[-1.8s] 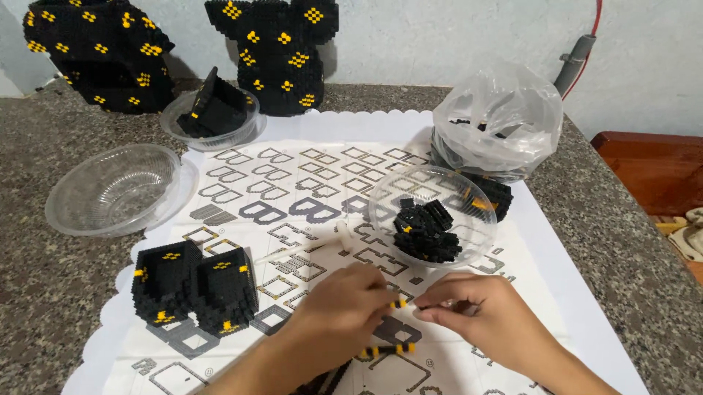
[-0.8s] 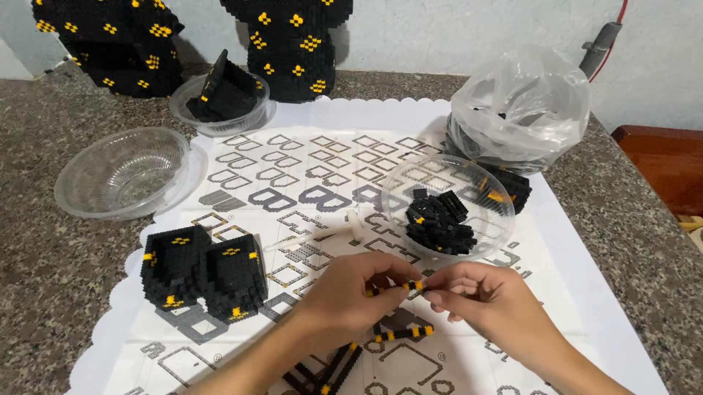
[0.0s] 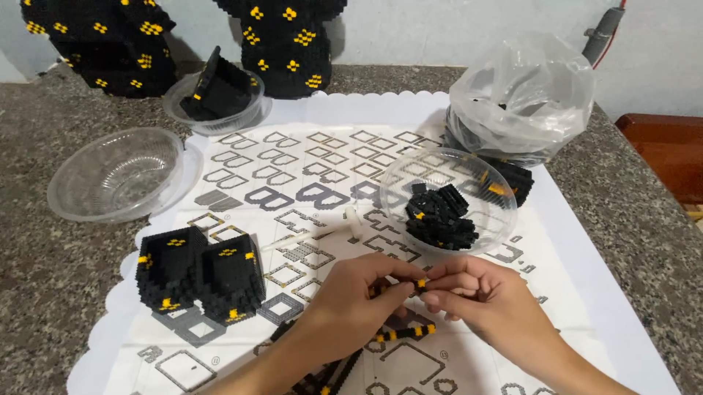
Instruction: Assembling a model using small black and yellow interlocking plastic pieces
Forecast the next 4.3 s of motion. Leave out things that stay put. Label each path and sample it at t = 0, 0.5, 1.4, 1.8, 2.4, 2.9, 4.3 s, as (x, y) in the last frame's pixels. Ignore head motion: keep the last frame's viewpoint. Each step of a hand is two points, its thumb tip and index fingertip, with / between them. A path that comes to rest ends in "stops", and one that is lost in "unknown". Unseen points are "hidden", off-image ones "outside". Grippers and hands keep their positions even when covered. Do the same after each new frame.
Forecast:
black and yellow brick frame: (398, 312) (403, 312) (405, 315) (405, 316) (403, 320) (408, 320) (406, 325)
left hand: (411, 285)/(423, 280) (415, 288)/(427, 281) (415, 287)/(425, 280) (417, 290)/(427, 283) (417, 294)/(426, 290) (358, 232)/(376, 218) (433, 299)/(432, 290)

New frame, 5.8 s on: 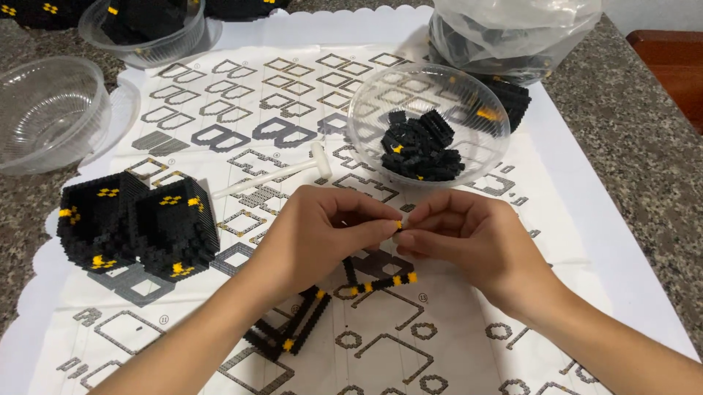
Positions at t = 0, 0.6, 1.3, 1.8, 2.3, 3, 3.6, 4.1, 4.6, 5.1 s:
small white plastic hammer: (283, 173) (283, 173) (283, 173) (283, 173) (283, 173) (283, 173) (283, 173) (328, 178) (395, 200) (383, 218)
left hand: (393, 226)/(403, 222) (396, 223)/(402, 222) (398, 224)/(403, 221) (397, 227)/(400, 220) (396, 225)/(401, 220) (393, 225)/(399, 221) (396, 229)/(403, 219) (315, 198)/(323, 185) (377, 210)/(390, 200) (371, 226)/(387, 221)
right hand: (406, 238)/(409, 228) (405, 241)/(413, 225) (406, 242)/(415, 223) (408, 243)/(415, 220) (410, 242)/(419, 217) (407, 242)/(420, 218) (409, 242)/(416, 214) (390, 278)/(388, 217) (392, 287)/(390, 204) (394, 286)/(387, 199)

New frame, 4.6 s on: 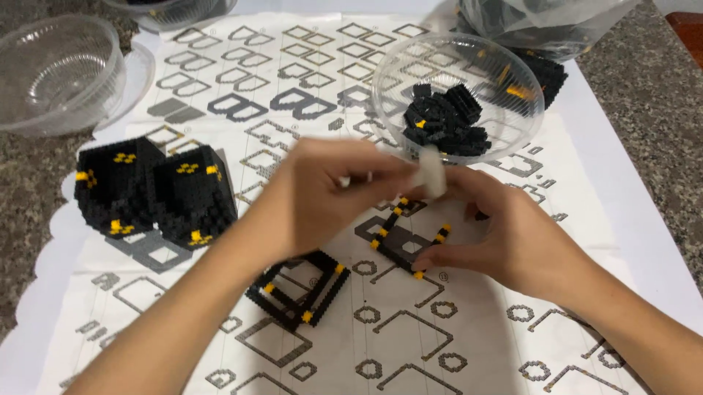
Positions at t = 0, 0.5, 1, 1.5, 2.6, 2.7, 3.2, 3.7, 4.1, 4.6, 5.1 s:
black and yellow brick frame: (409, 236) (407, 240) (414, 238) (422, 261) (400, 223) (399, 223) (404, 220) (401, 221) (394, 210) (398, 213) (400, 217)
small white plastic hammer: (423, 173) (409, 192) (285, 144) (238, 159) stops
left hand: (404, 183)/(419, 173) (395, 200)/(410, 197) (253, 154)/(265, 172) (364, 162)/(353, 189) (399, 208)/(401, 205) (403, 206)/(397, 215) (406, 199)/(394, 217) (406, 198)/(383, 218) (398, 179)/(385, 202) (401, 182)/(388, 205) (401, 188)/(394, 208)
right hand: (413, 264)/(413, 181) (416, 263)/(409, 175) (416, 266)/(403, 190) (428, 233)/(415, 234) (444, 199)/(436, 183) (443, 200)/(436, 186) (441, 202)/(435, 187) (442, 203)/(434, 189) (475, 170)/(464, 127) (453, 192)/(456, 159) (447, 198)/(452, 166)

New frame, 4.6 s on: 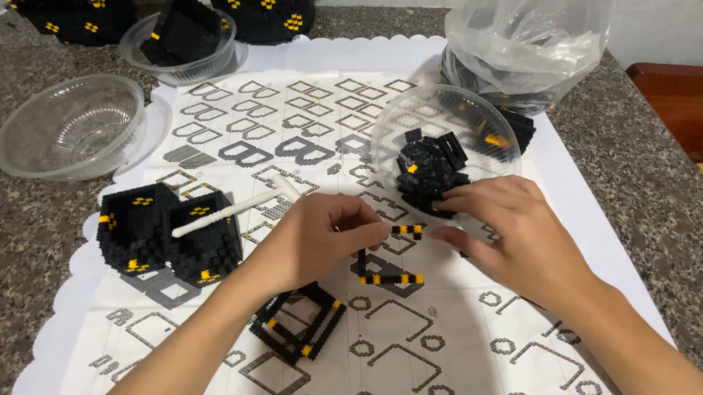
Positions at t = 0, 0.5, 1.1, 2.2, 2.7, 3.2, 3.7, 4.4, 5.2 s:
black and yellow brick frame: (389, 256) (390, 259) (391, 260) (390, 274) (393, 262) (399, 248) (390, 223) (376, 206) (394, 215)
left hand: (391, 228)/(380, 248) (391, 233)/(385, 250) (391, 237)/(384, 252) (416, 267)/(411, 261) (388, 240)/(389, 242) (388, 239)/(395, 234) (392, 249)/(401, 238) (369, 216)/(374, 211) (386, 215)/(392, 212)
right hand: (439, 235)/(440, 205) (433, 241)/(436, 212) (438, 234)/(440, 210) (416, 271)/(428, 264) (421, 268)/(408, 237) (422, 263)/(410, 234) (413, 248)/(398, 221) (390, 233)/(387, 209) (411, 218)/(406, 196)

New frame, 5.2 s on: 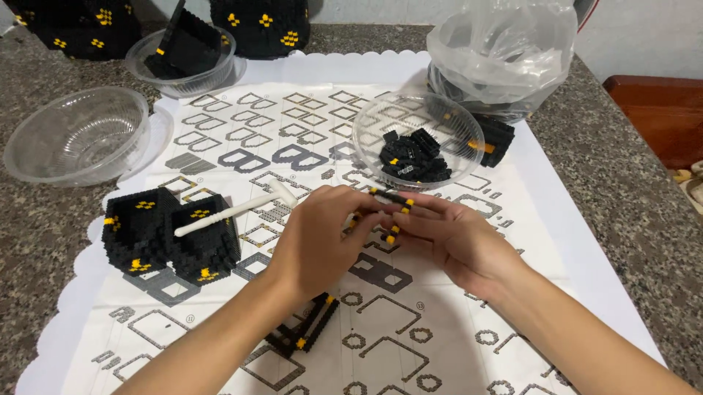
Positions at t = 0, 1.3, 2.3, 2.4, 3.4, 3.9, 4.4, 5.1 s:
black and yellow brick frame: (384, 214) (377, 224) (374, 223) (375, 223) (378, 224) (374, 226) (373, 226) (378, 235)
small white plastic hammer: (246, 206) (246, 206) (246, 206) (246, 206) (246, 206) hidden hidden (384, 225)
left hand: (377, 213)/(382, 210) (378, 236)/(380, 235) (382, 244)/(382, 244) (381, 244)/(381, 244) (380, 245)/(376, 246) (297, 214)/(300, 208) (296, 227)/(303, 213) (380, 224)/(382, 240)
right hand: (401, 217)/(396, 197) (409, 228)/(402, 198) (404, 243)/(391, 222) stops

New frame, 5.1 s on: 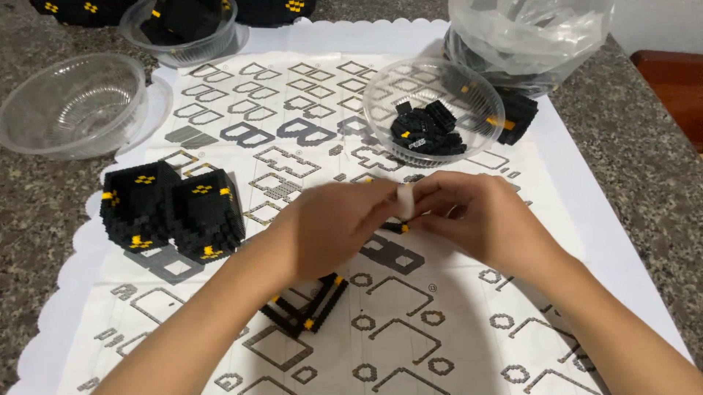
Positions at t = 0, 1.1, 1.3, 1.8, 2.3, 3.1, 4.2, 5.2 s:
black and yellow brick frame: (390, 214) (388, 202) (388, 203) (389, 205) (388, 200) (387, 202) (376, 214) (377, 216)
small white plastic hammer: (400, 201) (397, 216) (396, 219) (403, 201) (394, 214) (384, 211) (248, 201) hidden
left hand: (394, 201)/(395, 219) (393, 221)/(403, 230) (393, 226)/(397, 240) (397, 207)/(413, 211) (397, 222)/(386, 248) (389, 221)/(376, 247) (365, 196)/(379, 170) (379, 198)/(394, 179)
right hand: (419, 223)/(402, 203) (417, 225)/(407, 206) (418, 227)/(406, 206) (415, 225)/(401, 209) (415, 224)/(407, 207) (417, 226)/(408, 211) (403, 225)/(394, 226) (421, 205)/(426, 165)

